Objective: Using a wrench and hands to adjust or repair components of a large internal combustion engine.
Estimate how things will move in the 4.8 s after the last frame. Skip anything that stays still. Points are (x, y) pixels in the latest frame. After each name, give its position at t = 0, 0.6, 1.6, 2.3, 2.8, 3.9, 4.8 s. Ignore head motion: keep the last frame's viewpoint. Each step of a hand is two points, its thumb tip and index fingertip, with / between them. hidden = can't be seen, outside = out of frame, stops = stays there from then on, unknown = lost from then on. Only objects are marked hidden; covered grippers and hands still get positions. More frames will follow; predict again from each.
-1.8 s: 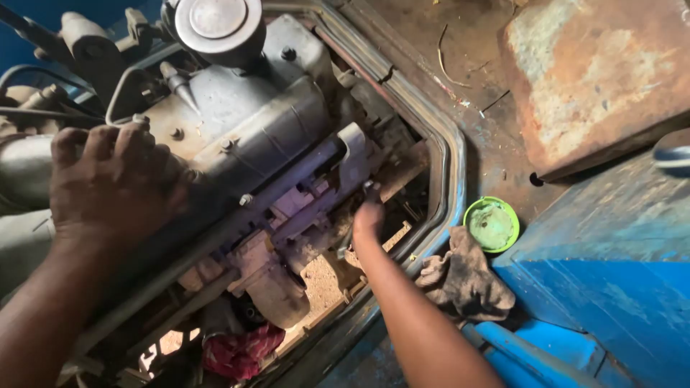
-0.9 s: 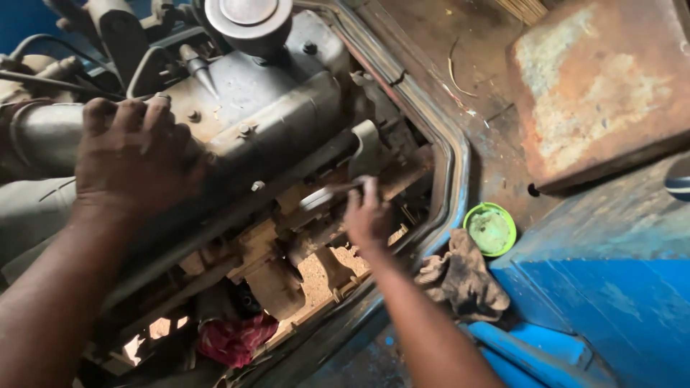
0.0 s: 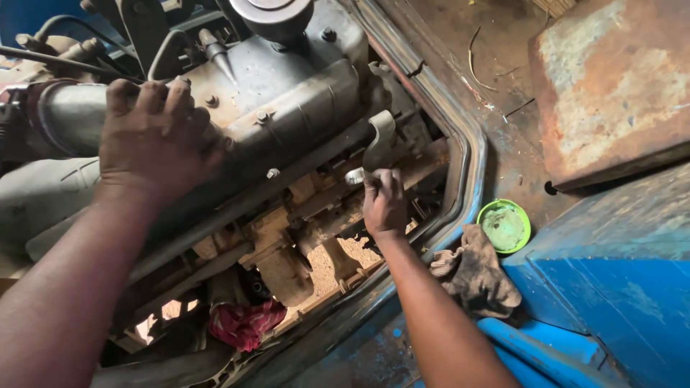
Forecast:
long silver ring wrench: (365, 180) (494, 124) (494, 144) (494, 144) (494, 144) (494, 144) (489, 103)
left hand: (222, 147)/(195, 112) (226, 144)/(198, 120) (224, 146)/(188, 117) (225, 145)/(193, 117) (230, 145)/(193, 123) (214, 152)/(188, 112) (354, 198)/(349, 163)
right hand: (367, 176)/(377, 175) (456, 150)/(482, 150) (390, 180)/(388, 187) (383, 176)/(394, 175) (390, 176)/(385, 182) (449, 135)/(454, 144) (463, 126)/(486, 115)

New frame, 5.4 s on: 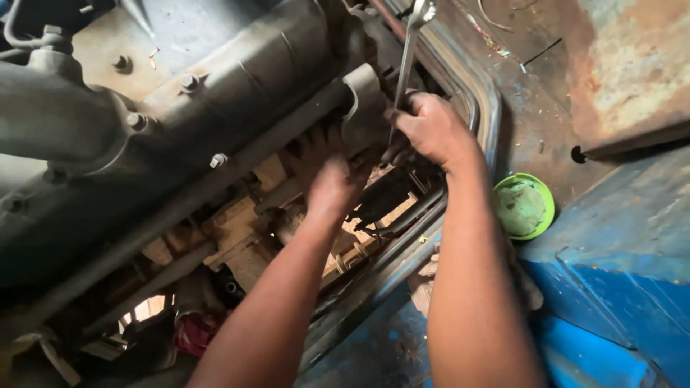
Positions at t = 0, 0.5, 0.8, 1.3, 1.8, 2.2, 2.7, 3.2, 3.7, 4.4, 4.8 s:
long silver ring wrench: (403, 81) (398, 145) (414, 99) (438, 97) (442, 96) (374, 134) (447, 91) (396, 111) (444, 105) (398, 102) (443, 95)
left hand: (375, 164)/(336, 119) (377, 169)/(333, 131) (376, 152)/(330, 133) (380, 154)/(333, 127) (381, 163)/(333, 124) (380, 164)/(335, 130) (380, 149)/(334, 126) (383, 159)/(335, 121) (382, 148)/(334, 123) (379, 148)/(334, 124) (384, 149)/(335, 126)
right hand: (390, 109)/(392, 108) (372, 159)/(367, 154) (382, 122)/(380, 126) (445, 74)/(428, 96) (444, 74)/(430, 96) (351, 148)/(360, 135) (462, 65)/(452, 75) (407, 55)/(410, 69) (458, 74)/(451, 75) (380, 122)/(387, 117) (453, 76)/(438, 83)

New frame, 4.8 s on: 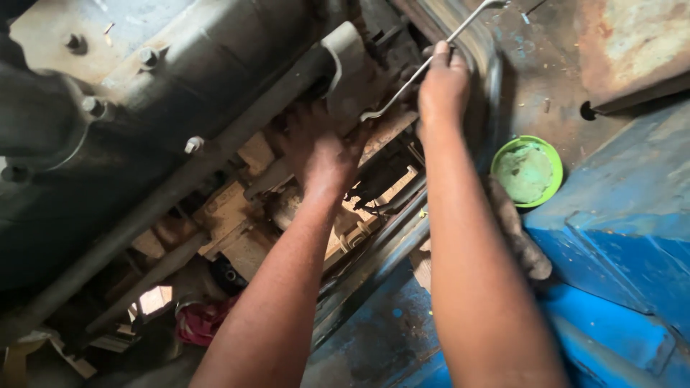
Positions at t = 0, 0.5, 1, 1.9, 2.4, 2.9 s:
long silver ring wrench: (431, 60) (344, 65) (342, 76) (444, 86) (449, 133) (449, 133)
left hand: (372, 125)/(317, 103) (372, 129)/(317, 97) (368, 127)/(315, 98) (284, 375)/(279, 341) unknown
right hand: (441, 39)/(426, 49) (331, 82)/(357, 62) (306, 57)/(319, 61) (468, 54)/(540, 30) (360, 294)/(358, 232) unknown

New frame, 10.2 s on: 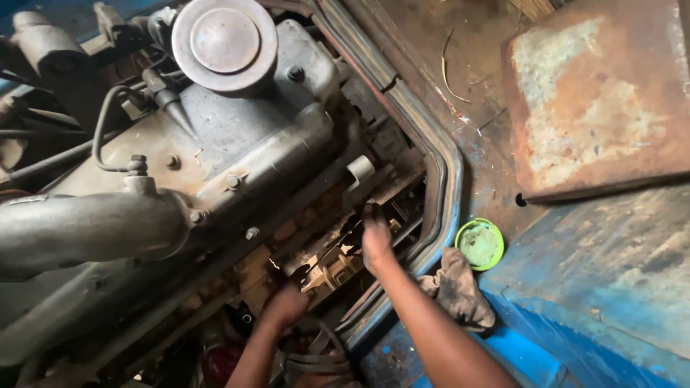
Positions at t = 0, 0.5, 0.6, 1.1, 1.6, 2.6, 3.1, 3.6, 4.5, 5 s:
long silver ring wrench: (333, 246) (331, 241) (334, 242) (332, 237) (342, 233) (332, 236) (331, 235) (342, 225) (326, 236) (333, 248)
left hand: (314, 288)/(308, 277) (327, 284)/(313, 249) (330, 289)/(313, 251) (322, 282)/(311, 257) (344, 237)/(331, 249) (322, 287)/(309, 255) (320, 280)/(309, 252) (337, 249)/(321, 256) (315, 276)/(307, 267) (315, 271)/(301, 277)
right hand: (368, 208)/(365, 203) (361, 202)/(360, 201) (362, 203)/(357, 203) (365, 200)/(362, 196) (367, 195)/(355, 204) (364, 204)/(365, 197) (360, 201)/(363, 195) (370, 194)/(361, 198) (358, 208)/(362, 209) (363, 203)/(359, 211)

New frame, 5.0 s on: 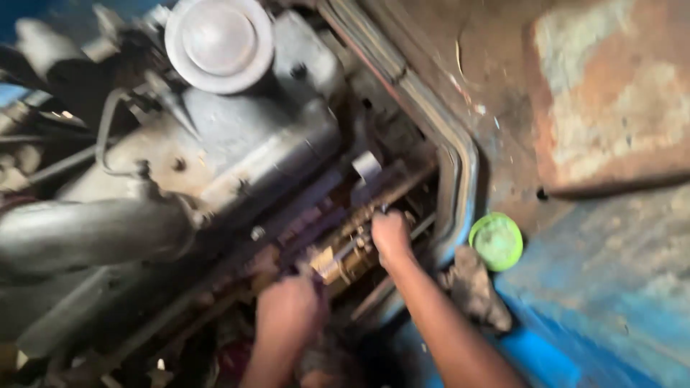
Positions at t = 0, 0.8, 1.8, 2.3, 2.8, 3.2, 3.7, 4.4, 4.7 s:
long silver ring wrench: (340, 253) (335, 237) (329, 239) (348, 249) (324, 238) (344, 250) (335, 241) (340, 242) (332, 243)
left hand: (319, 279)/(305, 284) (319, 273)/(308, 269) (321, 284)/(311, 252) (338, 257)/(320, 265) (325, 281)/(322, 269) (336, 274)/(317, 284) (316, 282)/(309, 263) (337, 265)/(321, 268) (313, 281)/(307, 274)
right hand: (373, 207)/(368, 214) (366, 204)/(368, 201) (365, 216)/(369, 213) (371, 196)/(366, 201) (364, 220)/(367, 222) (372, 204)/(368, 209) (362, 223)/(366, 225) (371, 203)/(366, 211) (365, 215)/(367, 217)

